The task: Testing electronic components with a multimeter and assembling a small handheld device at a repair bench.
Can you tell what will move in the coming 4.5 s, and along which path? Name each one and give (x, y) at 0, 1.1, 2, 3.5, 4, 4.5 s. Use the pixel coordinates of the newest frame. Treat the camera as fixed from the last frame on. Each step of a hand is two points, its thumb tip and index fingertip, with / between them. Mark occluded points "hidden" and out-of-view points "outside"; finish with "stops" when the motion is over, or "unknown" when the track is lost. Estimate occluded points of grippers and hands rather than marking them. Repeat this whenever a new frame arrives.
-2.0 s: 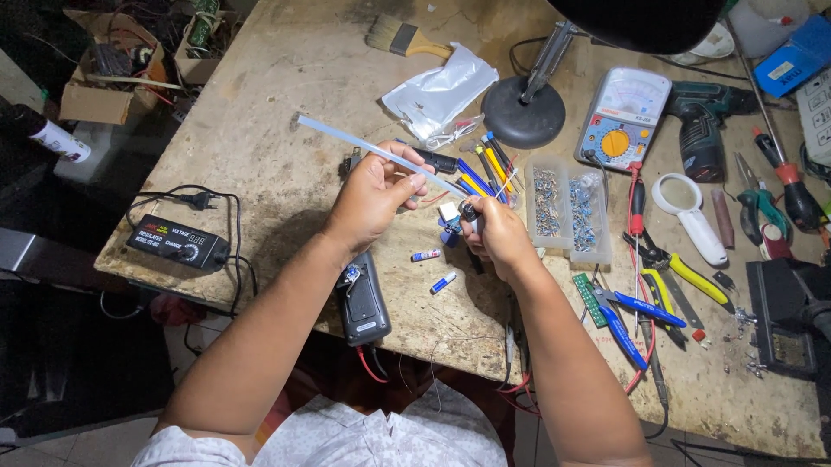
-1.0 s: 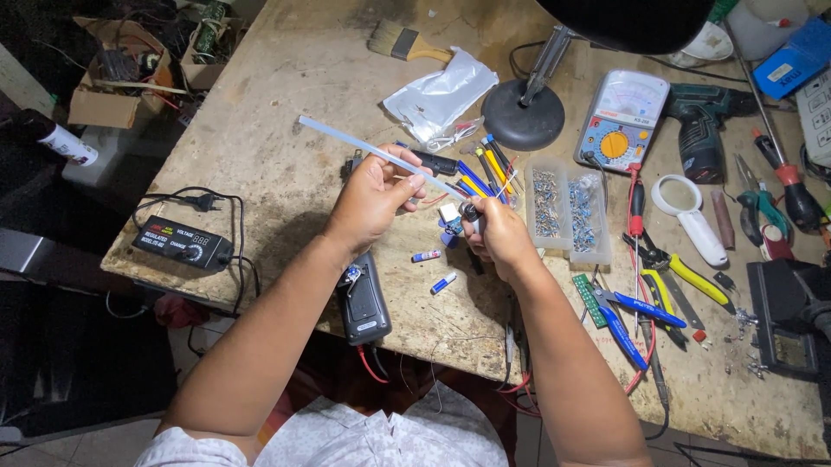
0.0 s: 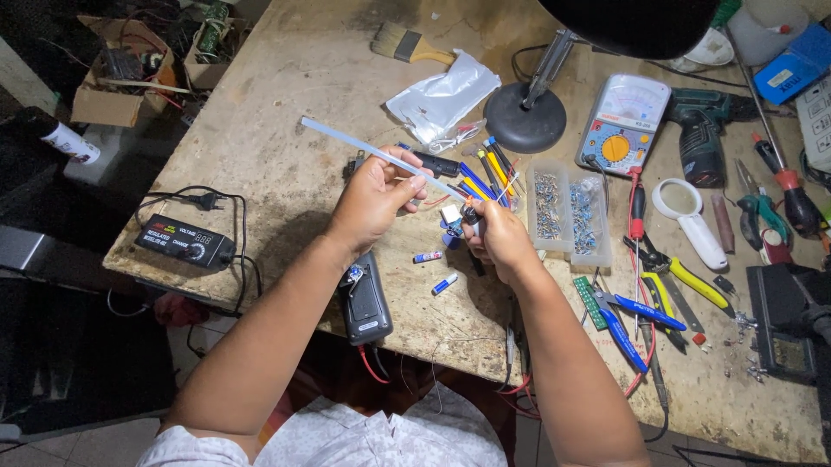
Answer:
translucent hot glue stick: (384, 156) (522, 199) (482, 332) (473, 326) (468, 332) (467, 337)
left hand: (424, 177)/(419, 163) (359, 239)/(342, 223) (347, 265)/(350, 262) (351, 281)/(356, 277) (362, 287)/(355, 281) (361, 286)/(356, 283)
right hand: (471, 202)/(464, 234) (434, 231)/(441, 225) (405, 297)/(408, 284) (403, 295)/(406, 282) (399, 299)/(403, 287) (396, 304)/(399, 292)

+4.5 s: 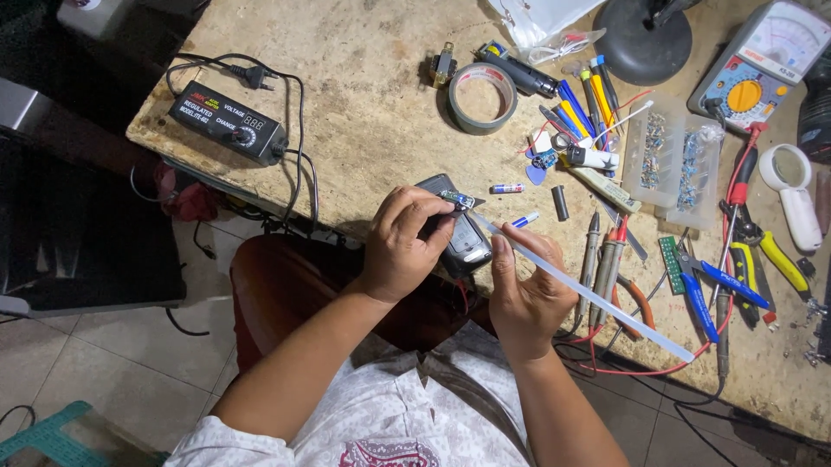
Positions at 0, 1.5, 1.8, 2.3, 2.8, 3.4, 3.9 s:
translucent hot glue stick: (583, 288) (572, 298) (573, 299) (578, 297) (582, 290) (598, 273) (595, 272)

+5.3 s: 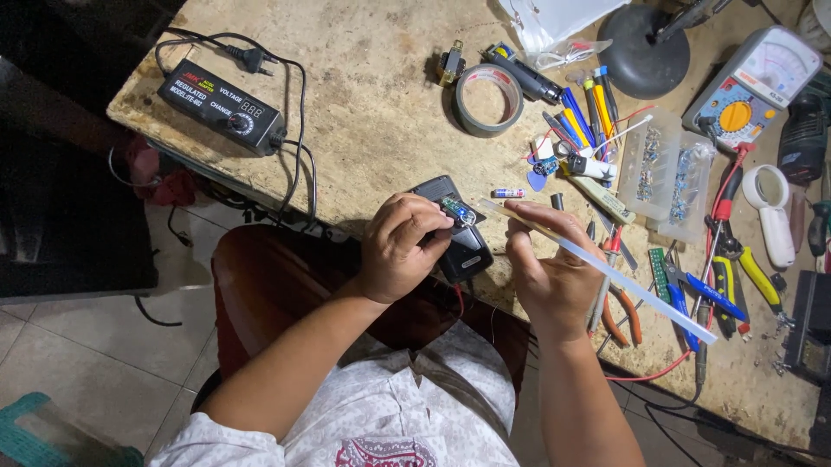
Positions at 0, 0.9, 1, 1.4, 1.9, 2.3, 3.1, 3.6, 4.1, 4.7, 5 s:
translucent hot glue stick: (599, 265) (608, 208) (590, 204) (660, 270) (533, 135) (314, 18) (271, 15) stops
black handheld multimeter with small circuit board on its stand: (456, 231) (455, 230) (452, 231) (462, 233) (455, 239) (421, 230) (445, 226) (463, 234) (464, 231) (475, 234) (485, 230)
left hand: (448, 218)/(451, 223) (448, 219)/(452, 223) (449, 218)/(451, 223) (454, 223)/(451, 225) (446, 224)/(443, 225) (430, 227)/(426, 230) (446, 222)/(442, 220) (457, 223)/(444, 210) (461, 230)/(423, 175) (481, 246)/(437, 176) (479, 240)/(450, 168)
right hand: (514, 222)/(513, 209) (556, 174)/(543, 190) (566, 182)/(546, 200) (588, 309)/(572, 308) (589, 70)/(606, 83) outside (533, 191)/(540, 174) (486, 261)/(491, 254) (453, 278)/(485, 250) (460, 294)/(512, 257) (468, 296)/(518, 263)

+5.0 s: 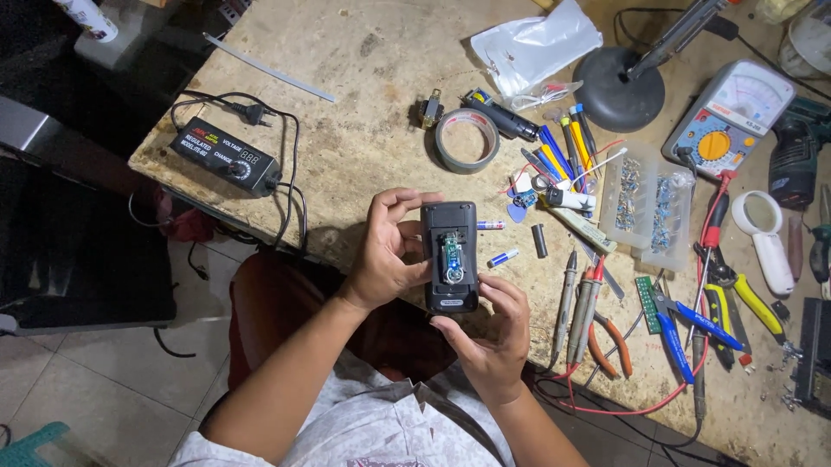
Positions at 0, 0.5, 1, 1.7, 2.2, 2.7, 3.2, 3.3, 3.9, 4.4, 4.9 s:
black handheld multimeter with small circuit board on its stand: (451, 257) (449, 245) (448, 246) (454, 238) (454, 236) (452, 240) (448, 245) (448, 243) (437, 236) stops
left hand: (442, 266)/(417, 200) (444, 243)/(421, 191) (441, 241)/(420, 191) (451, 214)/(424, 184) (454, 214)/(423, 182) (459, 257)/(413, 196) (452, 263)/(408, 214) (452, 263)/(410, 215) (446, 257)/(404, 214) (442, 262)/(402, 220) (441, 247)/(398, 206)
right hand: (439, 322)/(484, 288) (458, 307)/(481, 281) (462, 306)/(480, 285) (465, 313)/(489, 281) (463, 313)/(486, 281) (471, 312)/(494, 281) (466, 302)/(485, 270) (466, 301)/(484, 269) (464, 301)/(480, 272) (465, 300)/(478, 270) (466, 297)/(493, 270)

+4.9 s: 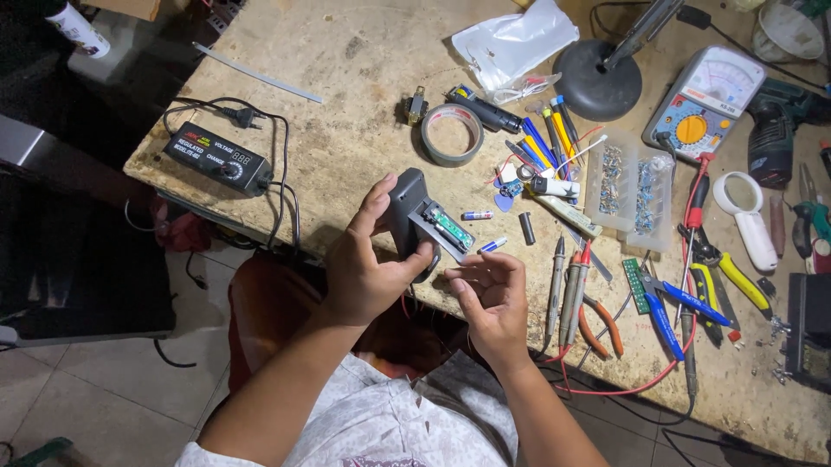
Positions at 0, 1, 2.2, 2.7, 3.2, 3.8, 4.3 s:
black handheld multimeter with small circuit board on its stand: (417, 223) (419, 224) (424, 231) (426, 232) (427, 231) (435, 233) (446, 234)
left hand: (428, 234)/(383, 193) (428, 226)/(373, 177) (434, 238)/(374, 195) (436, 241)/(372, 203) (428, 232)/(374, 194) (423, 208)/(389, 194) (432, 210)/(401, 197)
right hand: (456, 284)/(481, 257) (418, 277)/(460, 247) (420, 286)/(466, 260) (420, 288)/(466, 265) (422, 283)/(470, 261) (461, 292)/(483, 270) (471, 299)/(494, 277)

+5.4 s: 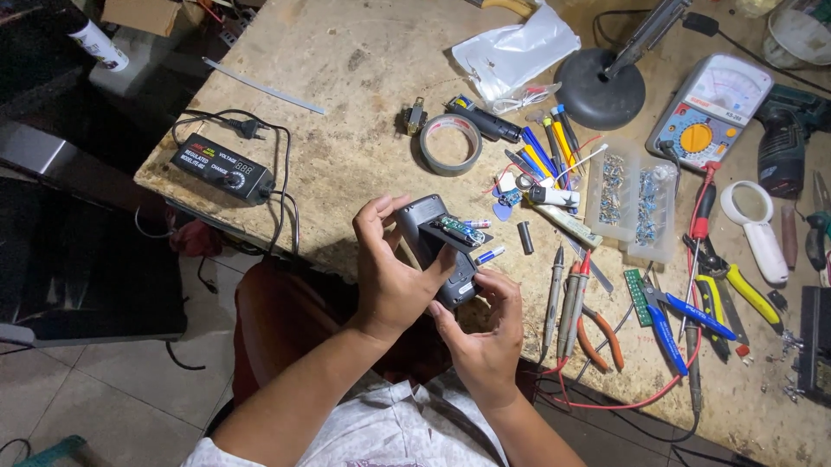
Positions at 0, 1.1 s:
black handheld multimeter with small circuit board on its stand: (436, 250) (386, 182)
left hand: (458, 248)/(391, 200) (414, 181)/(360, 151)
right hand: (436, 305)/(476, 277) (417, 309)/(424, 278)

